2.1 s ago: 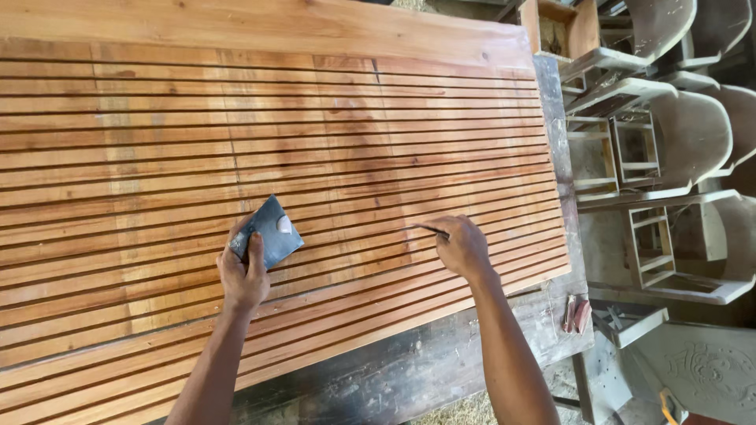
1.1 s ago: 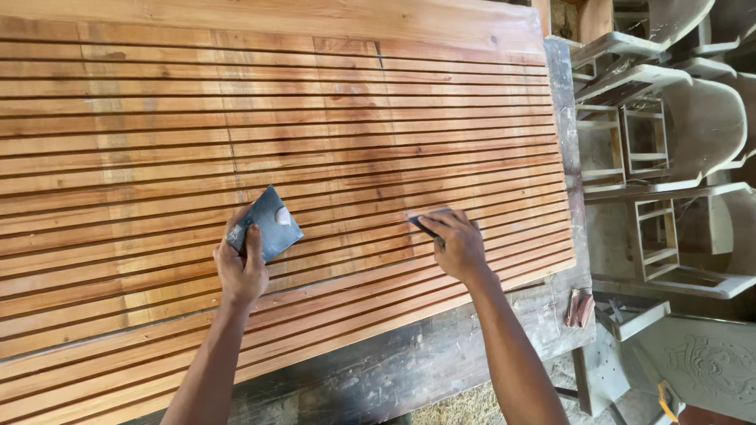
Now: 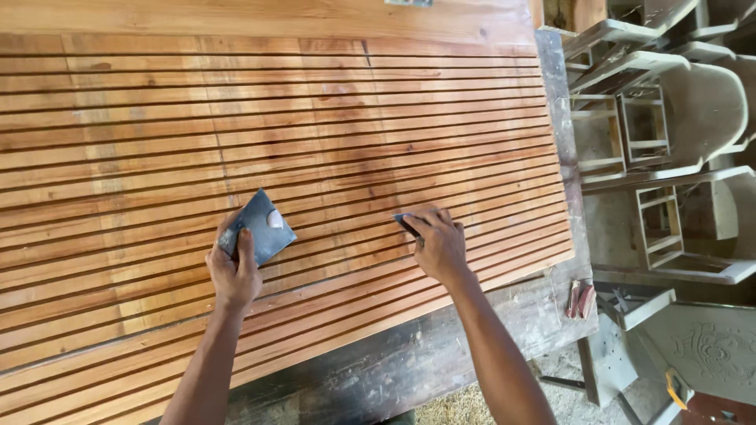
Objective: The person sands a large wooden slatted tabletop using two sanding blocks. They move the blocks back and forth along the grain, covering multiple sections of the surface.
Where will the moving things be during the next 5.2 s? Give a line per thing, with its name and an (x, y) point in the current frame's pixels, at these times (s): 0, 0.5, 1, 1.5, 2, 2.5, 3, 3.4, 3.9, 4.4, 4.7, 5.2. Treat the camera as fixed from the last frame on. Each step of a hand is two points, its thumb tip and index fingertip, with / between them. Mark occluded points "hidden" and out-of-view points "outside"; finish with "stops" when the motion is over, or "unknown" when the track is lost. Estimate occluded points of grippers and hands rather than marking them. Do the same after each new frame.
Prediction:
dark metal scraper with putty blob: (259, 229) (261, 227) (259, 227) (259, 227) (348, 260) (353, 284) (332, 261) (350, 274) (358, 301) (358, 272) (341, 273) (355, 274)
plain blue-grey metal scraper: (409, 226) (424, 232) (425, 232) (408, 235) (411, 291) (430, 294) (405, 310) (410, 299) (407, 314) (416, 326) (425, 291) (415, 300)
left hand: (246, 230)/(246, 213) (246, 229)/(245, 213) (244, 229)/(245, 213) (243, 228)/(242, 211) (327, 262)/(334, 256) (341, 263)/(345, 271) (317, 247)/(332, 246) (333, 264)/(344, 272) (357, 280)/(360, 297) (336, 266)/(349, 277) (323, 255)/(339, 259) (336, 257)/(348, 256)
right hand: (421, 240)/(408, 218) (427, 254)/(417, 229) (433, 259)/(417, 234) (419, 252)/(411, 231) (417, 299)/(417, 273) (437, 321)/(410, 303) (418, 334)/(391, 315) (407, 321)/(397, 297) (425, 353)/(386, 334) (412, 333)/(409, 305) (426, 316)/(410, 297) (432, 336)/(398, 318)

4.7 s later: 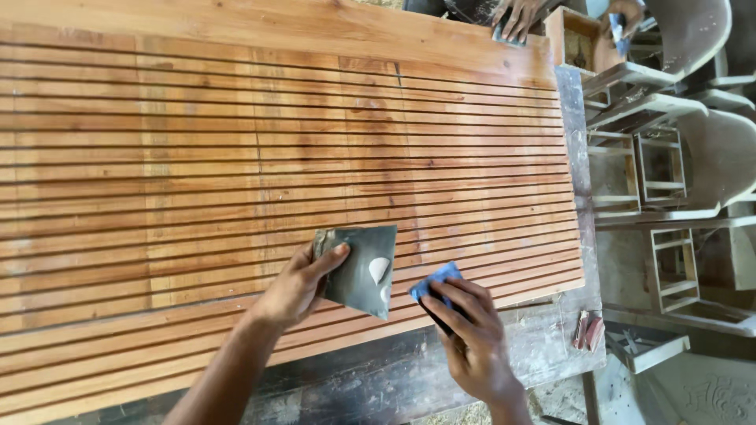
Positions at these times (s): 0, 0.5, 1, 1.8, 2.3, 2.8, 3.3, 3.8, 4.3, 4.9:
dark metal scraper with putty blob: (358, 268) (370, 273) (278, 205) stops
plain blue-grey metal scraper: (436, 292) (425, 301) (449, 236) (429, 226) (427, 212) (428, 221) (419, 233) (399, 230) (417, 239) (401, 228)
left hand: (343, 248)/(357, 255) (353, 254)/(364, 255) (262, 206)/(263, 195) (267, 206)/(268, 192) stops
right hand: (435, 316)/(421, 294) (438, 337)/(408, 316) (451, 243)/(438, 227) (437, 233)/(426, 218) (446, 216)/(425, 211) (435, 228)/(424, 214) (437, 231)/(433, 229) (418, 227)/(412, 222) (437, 242)/(431, 234) (422, 222)/(415, 220)

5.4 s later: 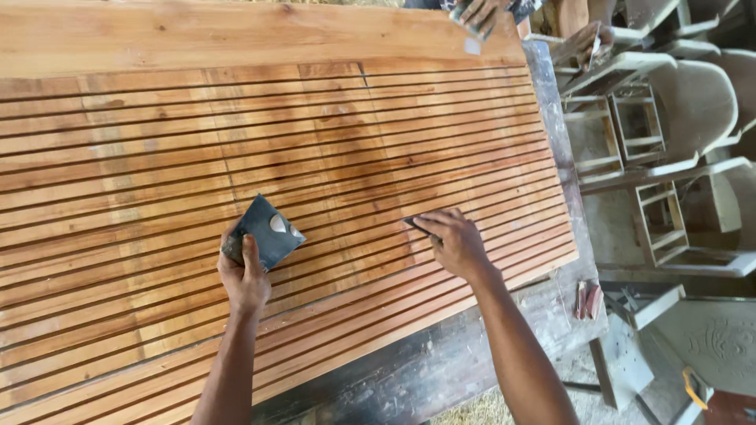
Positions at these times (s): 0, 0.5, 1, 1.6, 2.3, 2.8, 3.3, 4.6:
plain blue-grey metal scraper: (421, 226) (419, 222) (415, 213) (411, 215) (412, 232) (428, 229) (433, 227) (410, 211)
right hand: (431, 235)/(416, 218) (427, 240)/(412, 222) (429, 211)/(414, 211) (429, 216)/(411, 213) (426, 239)/(401, 225) (440, 224)/(444, 206) (444, 229)/(443, 217) (428, 206)/(410, 210)

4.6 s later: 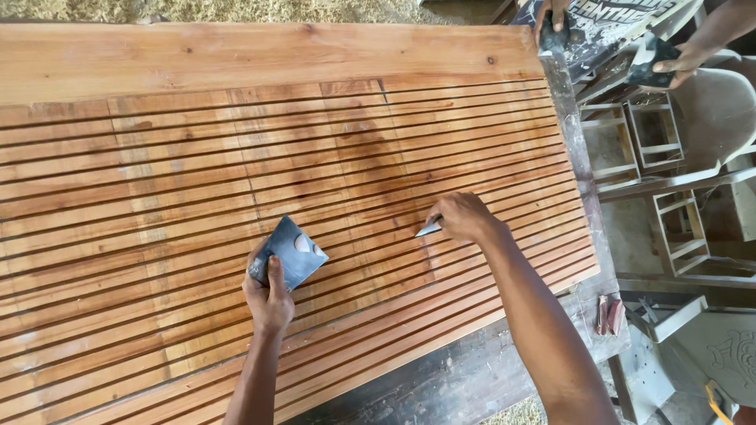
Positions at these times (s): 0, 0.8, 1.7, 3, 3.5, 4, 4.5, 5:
dark metal scraper with putty blob: (288, 254) (289, 253) (290, 257) (380, 298) (357, 272) (221, 283) (215, 253) (216, 254)
plain blue-grey metal scraper: (430, 227) (446, 251) (433, 220) (455, 309) (464, 305) (440, 234) (446, 234) (431, 234)
left hand: (273, 258)/(270, 241) (274, 259)/(272, 242) (276, 259)/(274, 242) (361, 279)/(362, 289) (330, 272)/(334, 262) (204, 296)/(199, 291) (197, 263)/(201, 262) (200, 263)/(201, 259)
right hand: (448, 222)/(429, 225) (461, 242)/(456, 236) (454, 219)/(449, 213) (470, 344)/(447, 322) (480, 336)/(453, 322) (449, 239)/(434, 226) (452, 257)/(437, 239) (442, 245)/(432, 226)

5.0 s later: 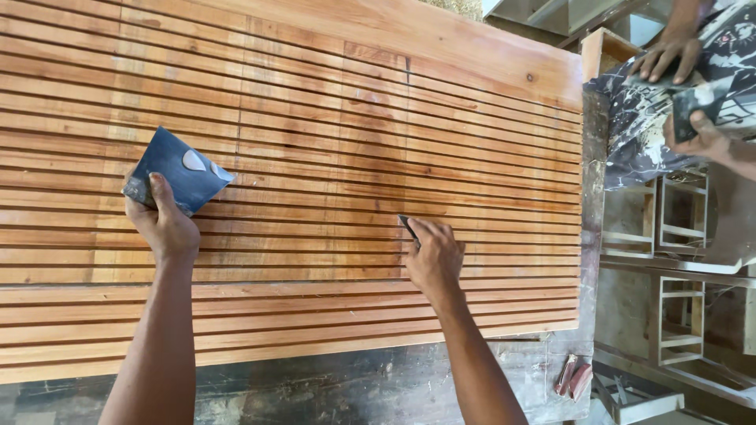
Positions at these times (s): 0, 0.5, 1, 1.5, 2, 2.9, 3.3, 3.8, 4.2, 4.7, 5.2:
dark metal scraper with putty blob: (176, 172) (174, 171) (178, 173) (177, 174) (179, 173) (177, 173) (180, 177) (180, 173) (179, 173) (330, 302) (190, 300)
plain blue-grey metal scraper: (409, 229) (418, 228) (415, 221) (412, 211) (419, 226) (412, 209) (413, 214) (400, 225) (436, 229) (382, 323) (410, 227)
left hand: (155, 174)/(159, 172) (153, 174)/(161, 170) (156, 175)/(164, 170) (155, 174)/(165, 174) (158, 174)/(163, 168) (156, 175)/(166, 174) (157, 175)/(170, 178) (157, 175)/(163, 168) (152, 171)/(158, 165) (306, 300)/(318, 292) (157, 303)/(169, 295)
right hand: (416, 243)/(413, 221) (428, 238)/(416, 220) (422, 231)/(411, 216) (429, 211)/(405, 211) (414, 251)/(407, 223) (434, 209)/(416, 205) (435, 208)/(406, 208) (406, 235)/(405, 219) (434, 233)/(428, 213) (383, 361)/(376, 335) (429, 233)/(413, 227)

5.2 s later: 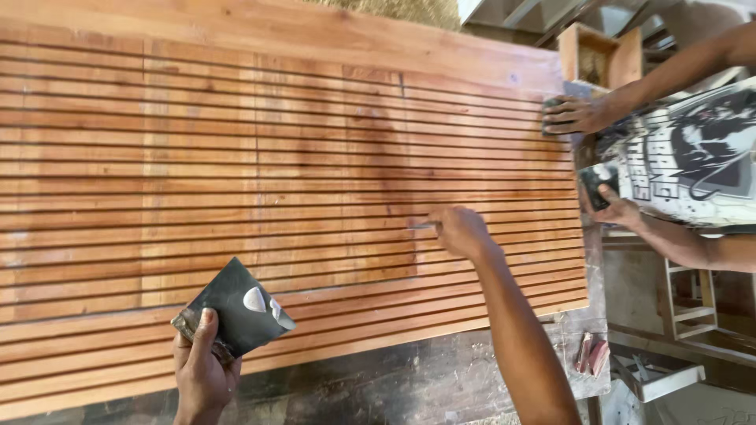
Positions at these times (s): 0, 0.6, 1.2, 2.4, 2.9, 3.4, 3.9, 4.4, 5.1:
dark metal scraper with putty blob: (234, 311) (257, 328) (332, 343) (255, 248) (234, 273) (230, 279) (233, 279) (232, 277) (235, 286)
plain blue-grey metal scraper: (422, 226) (408, 222) (411, 355) (406, 243) (394, 228) (405, 235) (417, 243) (396, 226) (440, 211)
left hand: (207, 315)/(215, 308) (229, 333)/(240, 323) (303, 333)/(326, 323) (231, 250)/(238, 247) (212, 268)/(218, 266) (209, 278)/(216, 274) (212, 275)/(219, 275) stops
right hand: (440, 229)/(424, 225) (424, 223)/(401, 219) (422, 384)/(396, 363) (422, 244)/(416, 235) (411, 230)/(404, 225) (421, 198)/(416, 194) (437, 244)/(431, 233) (418, 229)/(412, 223) (461, 202)/(454, 194)

